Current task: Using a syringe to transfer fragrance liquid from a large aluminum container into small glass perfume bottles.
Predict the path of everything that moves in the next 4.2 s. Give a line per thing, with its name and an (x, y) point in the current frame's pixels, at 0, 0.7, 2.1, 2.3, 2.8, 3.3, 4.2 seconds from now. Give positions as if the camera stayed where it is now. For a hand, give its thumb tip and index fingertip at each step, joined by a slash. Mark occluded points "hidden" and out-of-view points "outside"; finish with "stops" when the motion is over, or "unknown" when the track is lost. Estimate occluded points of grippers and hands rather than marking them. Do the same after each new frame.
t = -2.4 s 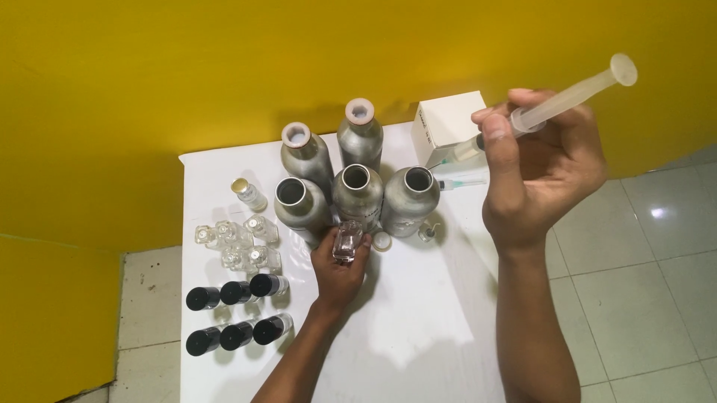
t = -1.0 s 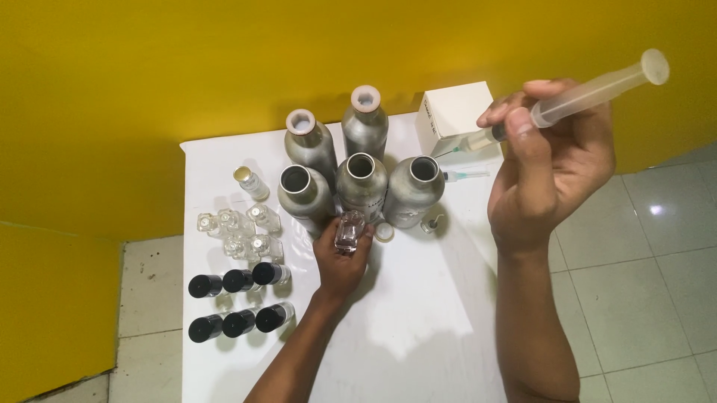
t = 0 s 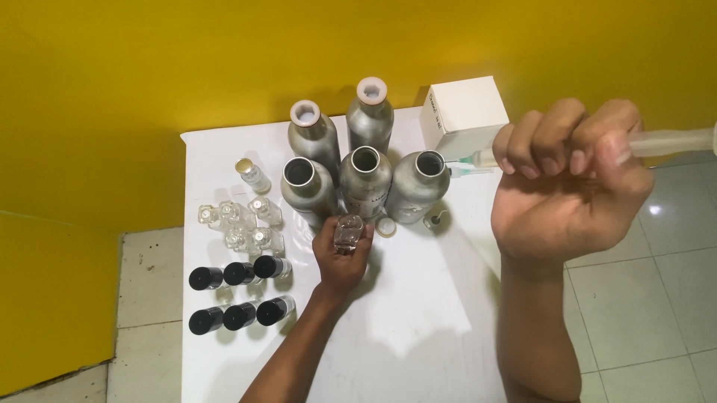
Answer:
clear plastic syringe with green needle hub: (588, 150) (590, 162) (428, 169) (423, 169) (431, 170) stops
left hand: (369, 232)/(360, 229) (371, 231)/(360, 226) (366, 238)/(348, 220) stops
right hand: (608, 147)/(586, 162) (581, 147)/(576, 168) (431, 158)/(432, 188) (482, 147)/(430, 189) (492, 137)/(446, 188) (492, 139)/(454, 188) (489, 142)/(461, 185)

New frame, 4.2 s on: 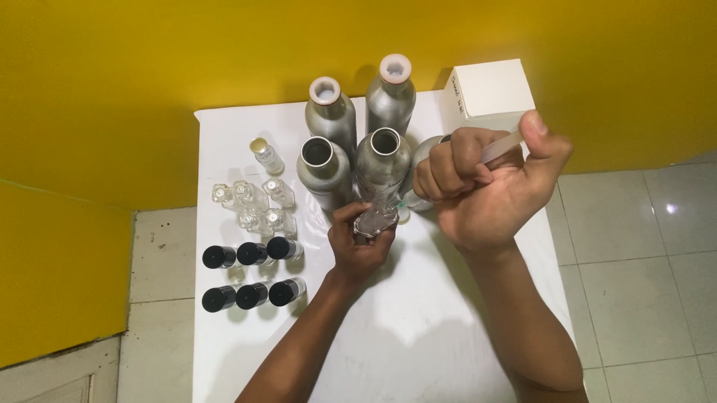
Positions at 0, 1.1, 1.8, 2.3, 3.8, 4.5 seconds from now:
clear plastic syringe with green needle hub: (470, 159) (435, 164) (435, 154) (454, 150) (460, 155) (436, 160)
right hand: (535, 126)/(496, 173) (493, 121)/(450, 180) (492, 106)/(455, 169) (520, 105)/(476, 168) (515, 110)/(479, 170) (481, 110)/(451, 174)

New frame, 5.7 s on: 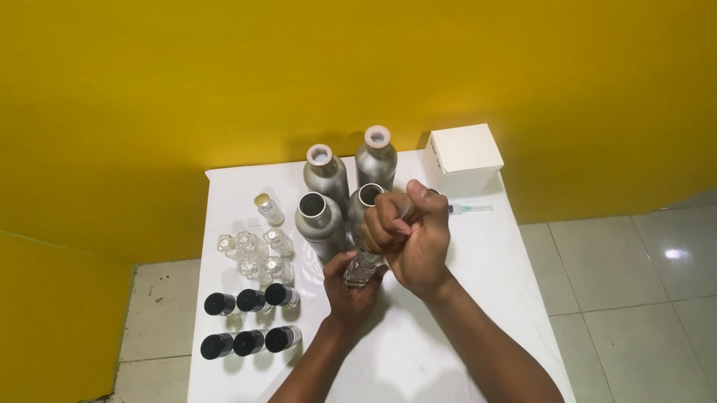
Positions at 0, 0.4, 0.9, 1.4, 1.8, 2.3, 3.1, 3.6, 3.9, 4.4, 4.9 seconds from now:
clear plastic syringe with green needle hub: (397, 223) (394, 221) (399, 220) (396, 226) (399, 225) (410, 218) (423, 215) (426, 216) (429, 219) (436, 214) (426, 211)
left hand: (387, 269)/(354, 254) (383, 271)/(350, 257) (383, 271)/(352, 256) (386, 267)/(363, 259) (386, 264)/(369, 261) (373, 278)/(374, 248) (390, 267)/(365, 244) (378, 267)/(351, 256) (380, 267)/(353, 254) (379, 266)/(356, 254) (387, 262)/(369, 243)
right hand: (420, 183)/(411, 232) (418, 186)/(407, 233) (425, 184)/(411, 230) (421, 190)/(410, 237) (423, 190)/(413, 236) (443, 184)/(425, 231) (459, 184)/(440, 225) (463, 185)/(447, 227) (470, 189)/(451, 227) (472, 179)/(457, 222) (462, 176)/(439, 222)

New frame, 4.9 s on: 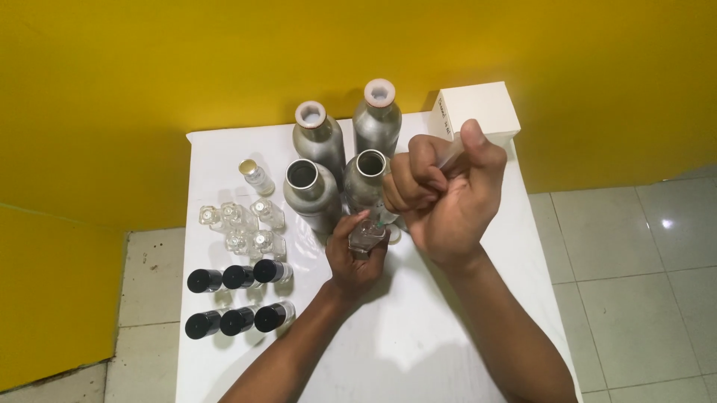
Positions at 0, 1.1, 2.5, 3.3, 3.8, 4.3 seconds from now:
clear plastic syringe with green needle hub: (431, 174) (433, 176) (410, 184) (403, 180) (411, 181) (436, 177)
right hand: (478, 128)/(447, 186) (473, 135)/(449, 186) (438, 145)/(423, 192) (418, 153)/(396, 156) (435, 155)/(397, 136) (481, 151)/(442, 102)

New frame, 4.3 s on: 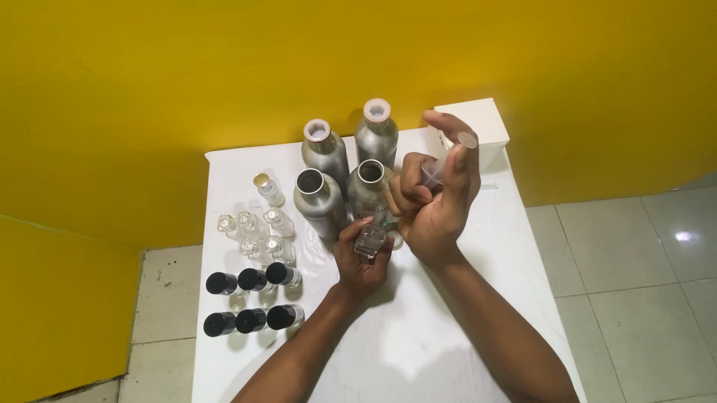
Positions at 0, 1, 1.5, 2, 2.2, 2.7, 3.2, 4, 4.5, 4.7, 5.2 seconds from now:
clear plastic syringe with green needle hub: (431, 177) (434, 179) (440, 183) (437, 185) (433, 183) (430, 186) (430, 189) (426, 188) (417, 183) (412, 180) (416, 176)
right hand: (469, 152)/(434, 111) (490, 147)/(421, 192) (491, 146)/(437, 191) (477, 151)/(431, 197) (471, 152)/(426, 195) (464, 152)/(426, 196) (463, 157)/(423, 199) (453, 161)/(414, 201) (446, 166)/(403, 182) (433, 163)/(399, 174) (439, 157)/(398, 148)

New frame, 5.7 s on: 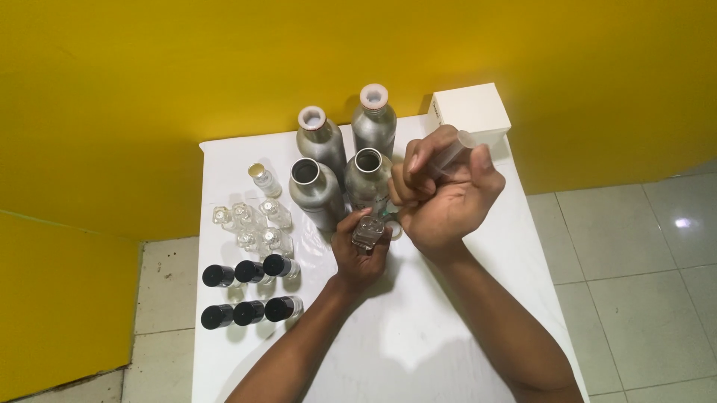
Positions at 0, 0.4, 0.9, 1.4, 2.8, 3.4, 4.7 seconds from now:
clear plastic syringe with green needle hub: (434, 170) (442, 171) (440, 173) (447, 173) (444, 109) (310, 100) (294, 139)
small clear glass perfume bottle: (369, 232) (370, 230) (370, 231) (368, 233) (363, 237) (362, 252) (359, 249)
left hand: (390, 226)/(371, 208) (391, 227)/(372, 208) (391, 227)/(372, 207) (389, 228)/(371, 208) (383, 233)/(360, 220) (382, 247)/(358, 233) (379, 244)/(359, 238)
right hand: (483, 151)/(418, 168) (489, 135)/(442, 177) (482, 137)/(442, 178) (487, 139)/(447, 179) (498, 106)/(453, 96) (340, 83)/(302, 102) (310, 122)/(293, 141)

